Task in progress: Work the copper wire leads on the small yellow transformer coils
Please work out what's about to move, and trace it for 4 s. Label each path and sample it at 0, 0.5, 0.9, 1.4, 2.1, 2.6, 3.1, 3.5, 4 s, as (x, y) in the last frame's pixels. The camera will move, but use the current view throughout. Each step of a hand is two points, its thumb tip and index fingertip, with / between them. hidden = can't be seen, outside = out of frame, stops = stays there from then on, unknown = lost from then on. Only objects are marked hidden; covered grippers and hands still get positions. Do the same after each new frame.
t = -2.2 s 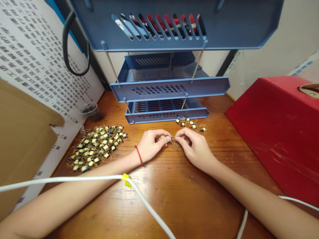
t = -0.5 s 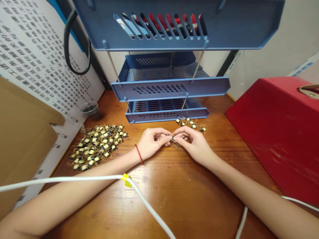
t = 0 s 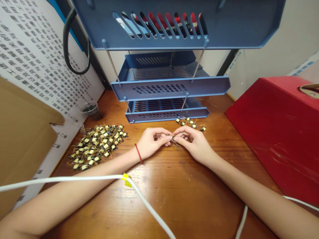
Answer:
left hand: (174, 138)/(174, 138) (174, 139)/(174, 138) (174, 141)/(174, 142) (174, 144)/(174, 145) (174, 144)/(174, 145) (173, 137)/(171, 137) (173, 138)/(172, 137) (173, 138)/(173, 138) (174, 142)/(174, 143)

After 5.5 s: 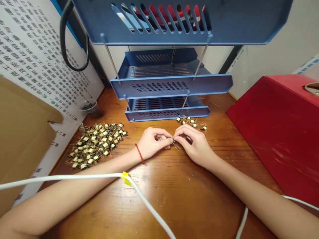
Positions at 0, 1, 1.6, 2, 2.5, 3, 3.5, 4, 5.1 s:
small yellow transformer coil with copper leads: (173, 141) (173, 137) (173, 138) (173, 139) (173, 142) (173, 142) (174, 143) (174, 141) (172, 135)
left hand: (174, 142)/(174, 142) (174, 138)/(174, 137) (174, 138)/(175, 138) (174, 139)/(174, 139) (174, 143)/(174, 144) (175, 143)/(174, 146) (176, 144)/(174, 147) (176, 142)/(176, 143) (175, 134)/(172, 136)
right hand: (176, 136)/(175, 141) (173, 138)/(174, 134) (173, 138)/(174, 135) (174, 137)/(174, 138) (172, 137)/(174, 139) (170, 139)/(173, 137) (170, 140)/(172, 137) (172, 135)/(176, 137) (178, 140)/(175, 144)

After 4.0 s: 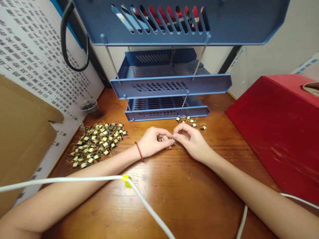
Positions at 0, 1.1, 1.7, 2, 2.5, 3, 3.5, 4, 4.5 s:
small yellow transformer coil with copper leads: (174, 141) (171, 134) (171, 134) (170, 132) (169, 132) (171, 133) (172, 134) (172, 137) (173, 139)
left hand: (176, 142)/(175, 143) (175, 134)/(172, 135) (174, 134)/(172, 135) (173, 133)/(171, 132) (172, 132)/(170, 131) (173, 133)/(171, 132) (174, 134)/(172, 133) (174, 135)/(174, 136) (174, 138)/(174, 140)
right hand: (172, 134)/(175, 136) (177, 139)/(174, 143) (176, 140)/(175, 140) (177, 133)/(178, 141) (174, 135)/(173, 142) (171, 137)/(170, 141) (172, 137)/(175, 142) (175, 136)/(177, 140) (179, 134)/(177, 138)

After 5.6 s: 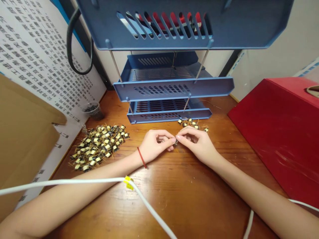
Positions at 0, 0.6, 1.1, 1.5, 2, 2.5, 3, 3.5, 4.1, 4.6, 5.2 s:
small yellow transformer coil with copper leads: (176, 142) (175, 141) (175, 141) (177, 145) (176, 146) (176, 147) (174, 136) stops
left hand: (178, 141)/(176, 142) (177, 140)/(175, 141) (177, 140)/(175, 141) (179, 145)/(178, 146) (179, 147)/(177, 150) (179, 148)/(175, 153) (176, 134)/(175, 136) (175, 135)/(174, 133) stops

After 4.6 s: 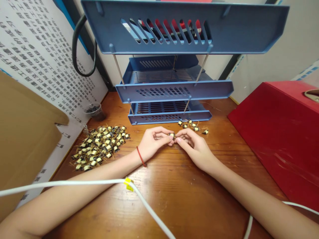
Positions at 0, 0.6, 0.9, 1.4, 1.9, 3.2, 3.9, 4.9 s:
small yellow transformer coil with copper leads: (172, 135) (172, 136) (172, 137) (171, 137) (171, 136) (174, 139) (174, 142) (176, 145)
left hand: (176, 138)/(174, 135) (176, 138)/(173, 136) (176, 137)/(173, 136) (176, 137)/(171, 138) (176, 137)/(172, 137) (176, 140)/(175, 138) (177, 143)/(175, 141) (177, 147)/(178, 146)
right hand: (177, 139)/(176, 139) (176, 140)/(176, 146) (176, 142)/(176, 148) (179, 143)/(175, 144) (179, 143)/(177, 147) (178, 138)/(179, 141) (181, 139)/(179, 144) (177, 141)/(174, 145)

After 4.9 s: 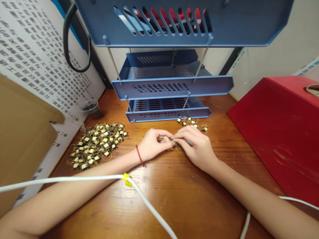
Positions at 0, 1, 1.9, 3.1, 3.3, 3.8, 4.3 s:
small yellow transformer coil with copper leads: (174, 143) (171, 135) (173, 136) (174, 142) (175, 143) (176, 142) (172, 136)
left hand: (176, 145)/(177, 144) (173, 136)/(173, 133) (173, 136)/(173, 135) (177, 143)/(175, 143) (176, 144)/(176, 144) (178, 143)/(176, 143) (174, 135)/(170, 136)

